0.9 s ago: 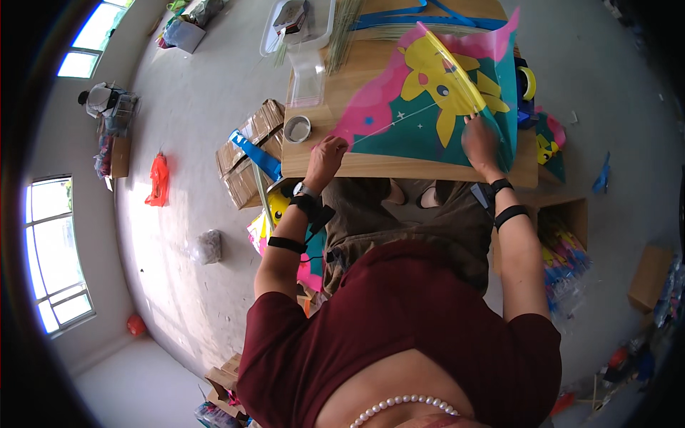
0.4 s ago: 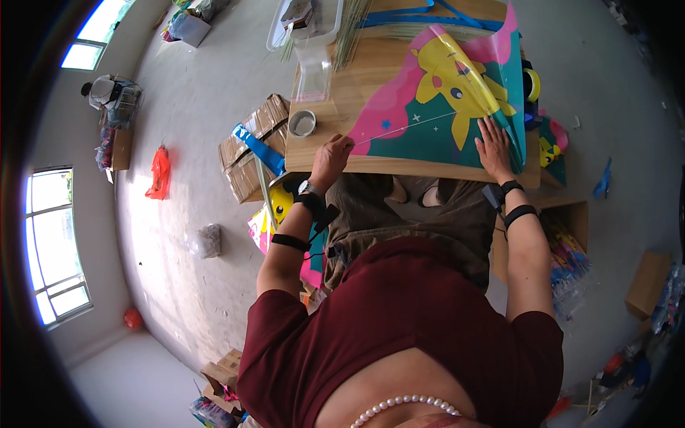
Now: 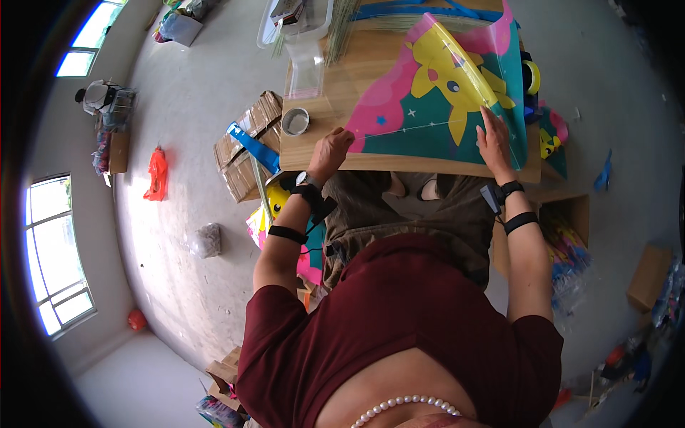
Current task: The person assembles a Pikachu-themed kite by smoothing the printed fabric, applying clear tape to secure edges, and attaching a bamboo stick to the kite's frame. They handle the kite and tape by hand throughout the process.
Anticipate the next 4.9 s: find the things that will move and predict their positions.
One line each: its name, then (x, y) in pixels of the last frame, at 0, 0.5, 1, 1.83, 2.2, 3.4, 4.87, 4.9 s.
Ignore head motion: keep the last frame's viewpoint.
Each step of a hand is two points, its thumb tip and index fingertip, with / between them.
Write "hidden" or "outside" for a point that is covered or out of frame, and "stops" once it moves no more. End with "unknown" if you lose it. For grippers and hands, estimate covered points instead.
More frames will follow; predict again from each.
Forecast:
thin bamboo stick: (406, 129) (413, 145) (414, 150) stops
left hand: (350, 141)/(352, 138) (351, 148)/(356, 145) (351, 151)/(356, 147) (355, 152)/(359, 150) (356, 153)/(360, 150) (367, 150)/(370, 146) (410, 156)/(410, 147) (410, 156)/(410, 147)
right hand: (480, 126)/(483, 107) (488, 154)/(489, 139) (478, 162)/(476, 151) (477, 163)/(475, 153) (477, 164)/(473, 154) (475, 170)/(470, 157) stops

